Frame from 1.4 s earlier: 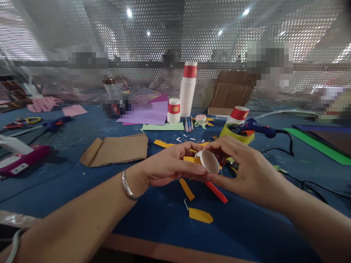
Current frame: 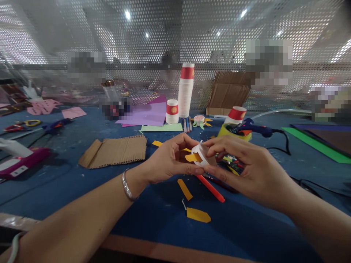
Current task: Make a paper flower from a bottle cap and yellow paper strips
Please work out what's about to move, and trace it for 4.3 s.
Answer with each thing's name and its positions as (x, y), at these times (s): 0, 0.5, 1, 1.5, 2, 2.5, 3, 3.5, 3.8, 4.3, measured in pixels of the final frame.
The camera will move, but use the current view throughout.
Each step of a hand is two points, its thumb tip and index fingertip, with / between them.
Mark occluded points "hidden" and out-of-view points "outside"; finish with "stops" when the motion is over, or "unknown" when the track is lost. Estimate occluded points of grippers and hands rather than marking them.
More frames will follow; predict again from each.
white round cap with yellow paper strip: (202, 156) (203, 157) (205, 158) (204, 156) (203, 159) (201, 161) (191, 152) (197, 156) (198, 159) (198, 162)
left hand: (208, 174)/(198, 152) (208, 176)/(201, 152) (208, 175)/(205, 152) (203, 172)/(205, 150) (203, 169)/(203, 155) (205, 163)/(204, 153) (195, 153)/(187, 145) (204, 165)/(188, 152) (209, 174)/(189, 158) (207, 181)/(196, 160)
right hand: (206, 166)/(209, 160) (207, 167)/(211, 163) (208, 167)/(214, 165) (207, 164)/(211, 163) (209, 169)/(211, 168) (202, 168)/(200, 158) (205, 158)/(205, 147) (210, 155)/(207, 154) (211, 154)/(202, 152) (210, 156)/(202, 157)

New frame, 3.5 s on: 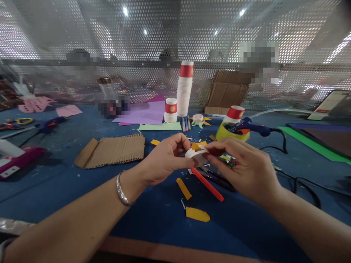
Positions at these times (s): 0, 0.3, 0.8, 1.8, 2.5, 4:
white round cap with yellow paper strip: (196, 156) (197, 159) (198, 161) (198, 164) (198, 165) (201, 164)
left hand: (204, 164)/(188, 151) (209, 173)/(189, 157) (207, 181)/(196, 160) (209, 188)/(196, 162) (211, 191)/(197, 155) (208, 173)/(199, 157)
right hand: (210, 154)/(207, 153) (210, 153)/(201, 151) (209, 155)/(202, 157) (208, 158)/(200, 156) (207, 159)/(201, 157) (207, 152)/(207, 154)

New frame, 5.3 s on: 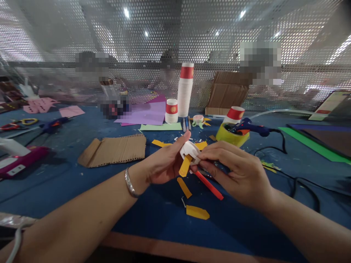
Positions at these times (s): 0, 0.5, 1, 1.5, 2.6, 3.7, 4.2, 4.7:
white round cap with yellow paper strip: (190, 153) (191, 154) (191, 154) (189, 157) (194, 159) (189, 152) (191, 140) (194, 141)
left hand: (193, 131)/(199, 157) (191, 130)/(201, 161) (192, 132)/(199, 159) (192, 140)/(199, 166) (202, 143)/(202, 161) (197, 153)/(193, 154) (195, 145)/(181, 129) (198, 147)/(189, 140)
right hand: (205, 161)/(196, 161) (205, 165)/(199, 165) (202, 165)/(197, 166) (201, 166)/(195, 169) (197, 158)/(196, 153) (208, 145)/(206, 145) (209, 145)/(207, 144) (205, 151)/(202, 149)

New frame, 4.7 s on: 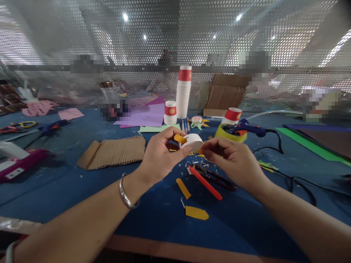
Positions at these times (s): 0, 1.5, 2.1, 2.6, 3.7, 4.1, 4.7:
white round cap with yellow paper strip: (192, 142) (190, 144) (187, 141) (180, 138) (174, 139) (177, 141) (177, 147)
left hand: (196, 148)/(187, 141) (196, 141)/(194, 140) (191, 138)/(189, 137) (182, 138)/(179, 131) (178, 131)/(180, 133) (182, 136)/(183, 136) (179, 145)/(176, 135)
right hand: (203, 151)/(201, 150) (198, 153)/(199, 159) (199, 152)/(201, 159) (202, 152)/(203, 158) (209, 172)/(211, 176) (209, 171)/(213, 175) (207, 175)/(199, 179)

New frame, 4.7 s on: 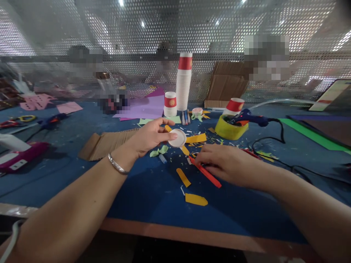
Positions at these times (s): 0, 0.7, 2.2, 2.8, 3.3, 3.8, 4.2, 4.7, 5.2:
white round cap with yellow paper strip: (177, 138) (179, 150) (187, 157) stops
orange-red marker: (207, 173) (213, 153) (198, 148) (202, 151) (204, 149) (204, 147) (201, 145) (200, 146) (198, 147)
left hand: (178, 136)/(175, 126) (178, 151)/(182, 145) (187, 168)/(188, 153) stops
right hand: (206, 164)/(199, 168) (206, 156)/(204, 158) (191, 149)/(194, 153) (196, 153)/(199, 156) (200, 150)/(203, 153) (200, 147)/(203, 151) (196, 147)/(199, 150) (194, 147)/(197, 150) (192, 148)/(195, 150)

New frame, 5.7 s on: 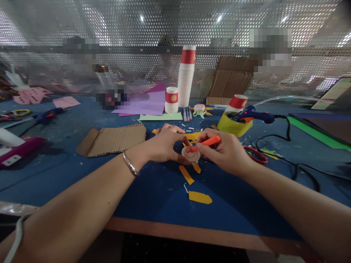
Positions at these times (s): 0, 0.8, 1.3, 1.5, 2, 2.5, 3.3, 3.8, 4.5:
right hand: (197, 145)/(200, 148) (200, 145)/(203, 149) (200, 144)/(202, 147) (201, 144)/(203, 149) (204, 145)/(206, 150) (202, 143)/(203, 147) (205, 146)/(207, 150) (197, 146)/(200, 148) (196, 147)/(200, 150)

